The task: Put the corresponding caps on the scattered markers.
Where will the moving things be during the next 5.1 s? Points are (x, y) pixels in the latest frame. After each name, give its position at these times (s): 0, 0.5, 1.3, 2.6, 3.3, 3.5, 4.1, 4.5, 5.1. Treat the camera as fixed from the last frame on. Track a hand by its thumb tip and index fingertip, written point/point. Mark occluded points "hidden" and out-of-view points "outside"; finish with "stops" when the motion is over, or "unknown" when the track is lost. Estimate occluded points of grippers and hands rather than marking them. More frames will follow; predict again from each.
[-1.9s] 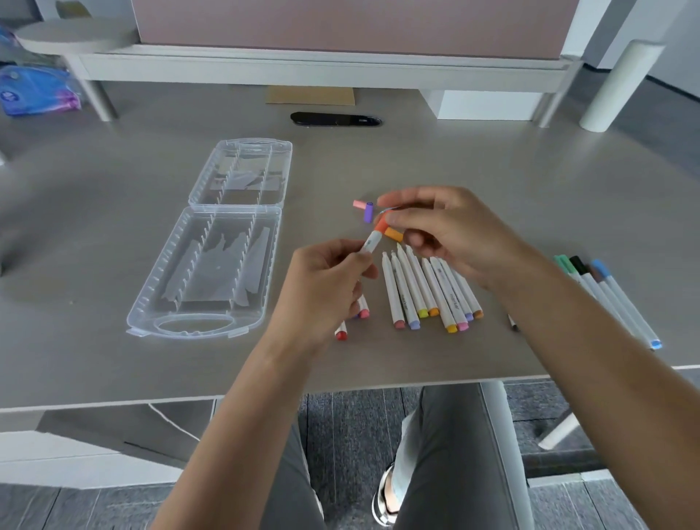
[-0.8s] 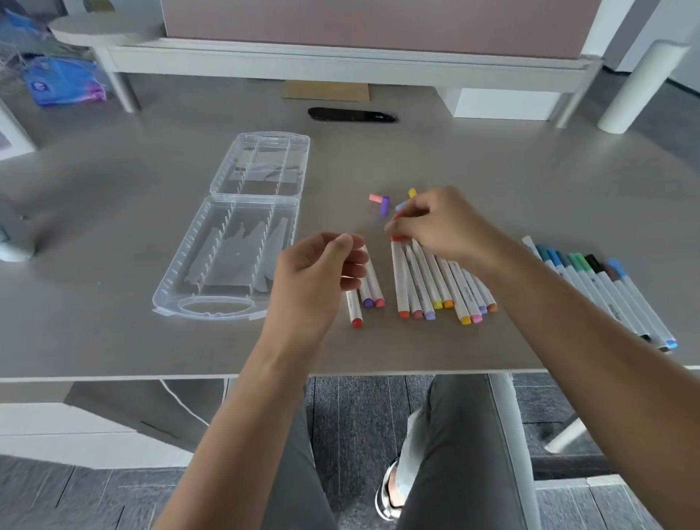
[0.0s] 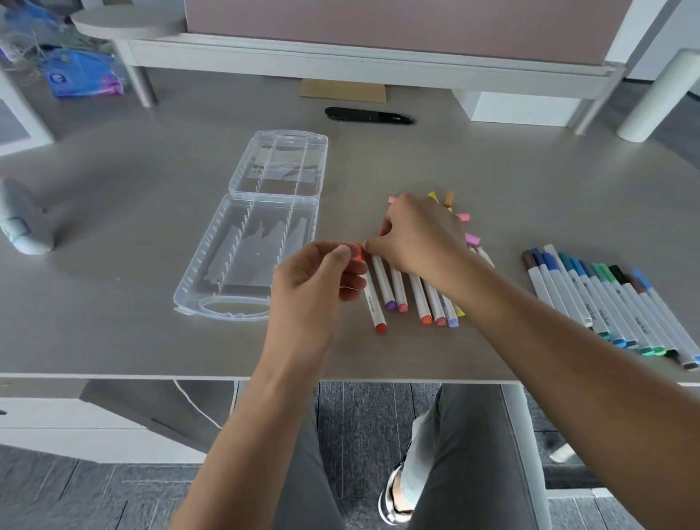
purple marker: (383, 280) (415, 243) (398, 217) (384, 255) stops
purple cap: (407, 206) (407, 206) (404, 202) (376, 238) (373, 244) stops
lavender marker: (497, 292) (497, 292) (497, 292) (497, 292) (497, 292) (497, 292) (482, 283) (491, 277) (464, 224)
left hand: (340, 254)/(361, 258) (401, 239)/(382, 233) (381, 248)/(404, 230) (369, 263)/(372, 274) (395, 273)/(381, 290) (392, 273)/(379, 280) (408, 263)/(394, 259) (422, 253)/(425, 243) (456, 236)/(440, 217)
right hand: (372, 241)/(390, 244) (407, 203)/(412, 223) (409, 191)/(409, 200) (510, 212)/(486, 212) (491, 270)/(498, 273) (483, 268)/(490, 271) (467, 257)/(483, 256) (463, 257)/(496, 262) (445, 219)/(452, 241)

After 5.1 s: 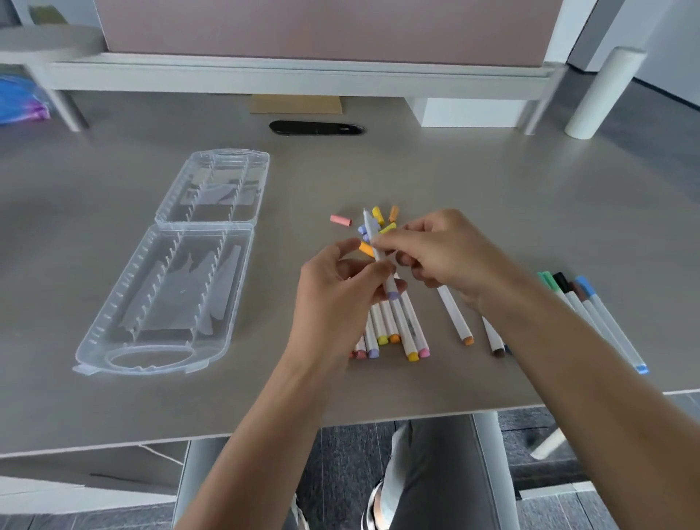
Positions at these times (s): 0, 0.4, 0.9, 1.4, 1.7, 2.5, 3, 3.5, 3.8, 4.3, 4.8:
lavender marker: (381, 255) (348, 259) (338, 260) (374, 268) (388, 271) (433, 265) (438, 320) stops
lavender cap: (362, 231) (367, 222) (372, 212) (388, 231) (402, 237) (432, 224) hidden hidden hidden (422, 275) (422, 275)
light blue marker: (371, 339) (371, 339) (371, 339) (371, 339) (371, 339) (371, 339) (371, 339) (371, 339) (362, 330) (335, 274) (322, 267)
left hand: (384, 261)/(369, 241) (349, 270)/(350, 248) (335, 275)/(354, 251) (361, 290)/(386, 275) (374, 296)/(400, 275) (414, 281)/(430, 287) (340, 302)/(366, 314) (303, 316)/(330, 330) (301, 311)/(321, 322) (351, 282)/(358, 270) (337, 281)/(348, 263)
right hand: (377, 241)/(388, 262) (364, 228)/(380, 228) (377, 216)/(368, 213) (402, 227)/(382, 229) (414, 232)/(395, 237) (437, 224)/(427, 225) (409, 256)/(414, 252) (366, 279)/(377, 288) (352, 274)/(362, 263) (362, 230)/(365, 248) (360, 223)/(357, 224)

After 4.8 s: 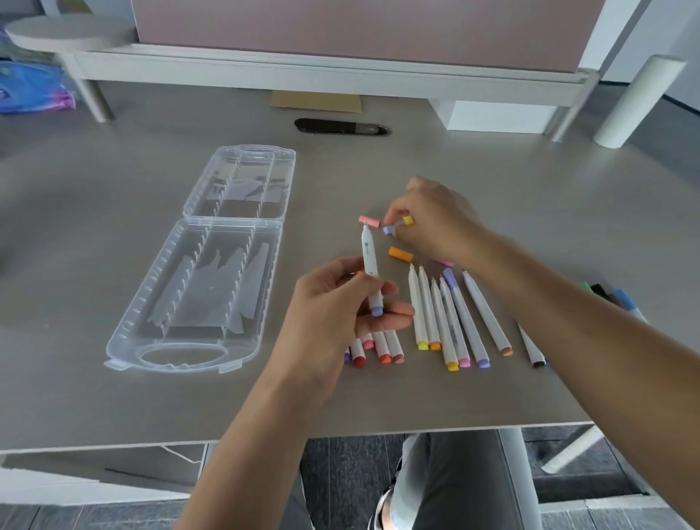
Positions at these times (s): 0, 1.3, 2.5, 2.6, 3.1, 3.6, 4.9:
light blue marker: (371, 270) (407, 290) (405, 332) stops
light blue cap: (389, 229) (411, 241) (390, 274) stops
yellow-green marker: (418, 308) (418, 308) (418, 308) (417, 312) (410, 272) (397, 248) (419, 274)
left hand: (374, 285)/(386, 266) (404, 298)/(419, 276) (374, 290)/(398, 305) (377, 289)/(400, 305) (395, 280)/(392, 275) (397, 261)/(403, 245) (423, 282)/(428, 260)
right hand: (390, 225)/(387, 226) (416, 228)/(409, 231) (413, 273)/(426, 283) (406, 278)/(427, 290) (405, 240)/(419, 264) (444, 218)/(441, 222) (432, 218)/(434, 218)

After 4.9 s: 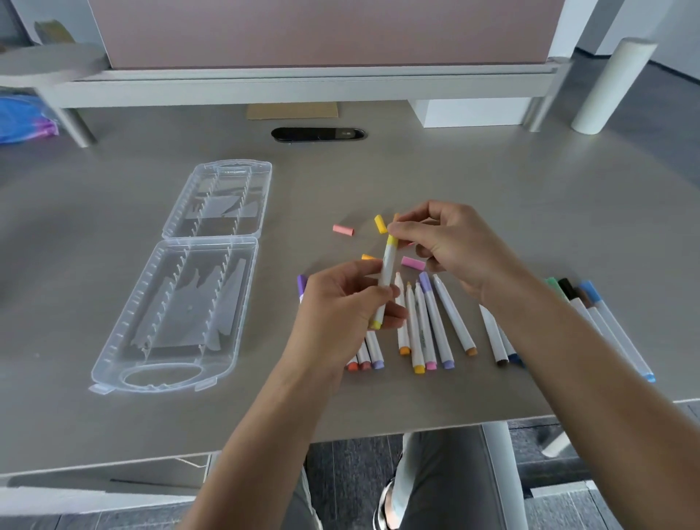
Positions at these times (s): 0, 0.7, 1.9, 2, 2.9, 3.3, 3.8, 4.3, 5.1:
yellow-green marker: (385, 282) (399, 300) (390, 337) stops
yellow-green cap: (393, 237) (395, 251) hidden hidden (383, 283) stops
coral pink marker: hidden hidden (342, 309) (341, 308) (377, 280) (352, 264) (358, 260) (363, 267) (387, 273)
coral pink cap: (403, 243) (403, 243) (403, 243) (403, 243) (403, 243) (403, 243) (403, 242) (397, 226) (411, 235)
left hand: (386, 292)/(390, 270) (368, 286)/(379, 301) (270, 323)/(288, 323) (284, 328)/(296, 319) (364, 298)/(361, 273) (344, 281)/(348, 264) (353, 266)/(362, 260) (352, 281)/(370, 266) (381, 294)/(394, 284)
right hand: (395, 227)/(398, 226) (387, 250)/(394, 248) (319, 283)/(347, 293) (317, 284)/(351, 294) (368, 256)/(384, 279) (408, 224)/(407, 235) (413, 238)/(407, 228) (404, 227)/(396, 219) (423, 238)/(405, 223)

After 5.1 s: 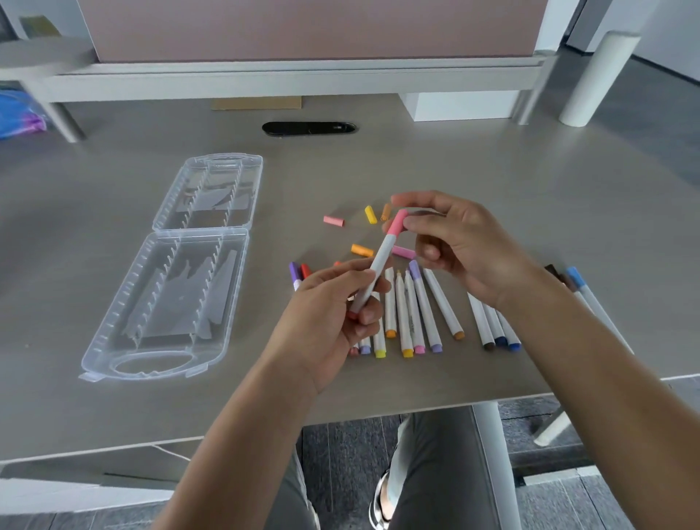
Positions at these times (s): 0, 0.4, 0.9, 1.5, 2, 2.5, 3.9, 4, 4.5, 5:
coral pink marker: (377, 263) (414, 274) (480, 271) (457, 304) (464, 315) stops
coral pink cap: (398, 222) (425, 241) (430, 251) (435, 262) (444, 264) stops
light brown marker: (443, 303) (443, 303) (443, 303) (443, 303) (441, 308) (397, 264) (344, 249) (347, 249) (367, 263) (373, 280)
light brown cap: (386, 212) (386, 212) (386, 212) (386, 212) (386, 212) (386, 212) (381, 200) (382, 206) (395, 210) (395, 238)
left hand: (369, 280)/(382, 270) (408, 291)/(424, 279) (417, 282)/(436, 287) (386, 285)/(408, 290) (371, 292)/(392, 299) (393, 278)/(386, 264) (345, 256)/(357, 242) (347, 257)/(359, 245) (359, 278)/(376, 270) (366, 294)/(382, 282)
right hand: (410, 225)/(392, 210) (432, 229)/(423, 232) (460, 225)/(462, 229) (437, 260)/(447, 267) (423, 273)/(456, 289) (394, 237)/(408, 262) (384, 201)/(382, 201) (393, 205)/(376, 205) (408, 210)/(385, 207) (408, 235)/(382, 239)

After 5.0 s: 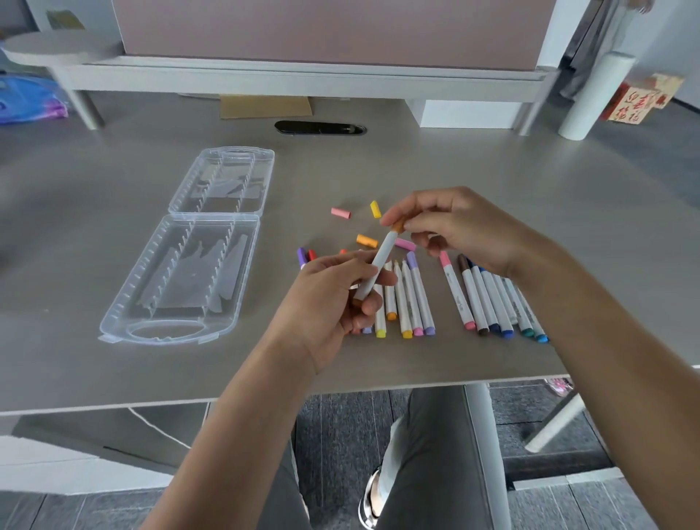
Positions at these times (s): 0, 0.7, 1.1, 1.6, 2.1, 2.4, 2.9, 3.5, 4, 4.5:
light brown marker: (377, 263) (405, 268) (427, 278) (453, 257) (435, 299) (442, 307) stops
light brown cap: (399, 226) (412, 231) (434, 240) hidden hidden hidden hidden hidden hidden hidden
golden yellow marker: (401, 302) (401, 302) (401, 302) (401, 302) (401, 302) (403, 304) (395, 285) (332, 251) (325, 248) (332, 246)
orange cap: (366, 240) (366, 240) (366, 240) (366, 240) (366, 240) (366, 240) (366, 240) (363, 239) (364, 226) (359, 233)
left hand: (370, 275)/(386, 266) (406, 282)/(415, 271) (428, 297)/(430, 282) (414, 271)/(429, 277) (351, 275)/(370, 282) (343, 279)/(358, 283) (349, 276)/(353, 277) (344, 261)/(349, 245) (334, 258)/(337, 241) (337, 251)/(343, 240)
right hand: (412, 224)/(387, 226) (421, 228)/(410, 225) (440, 244)/(431, 236) (455, 221)/(454, 223) (420, 250)/(430, 248) (397, 269)/(408, 275) (387, 245)/(420, 264) (361, 229)/(366, 231) (364, 224)/(366, 226) (361, 230)/(363, 232)

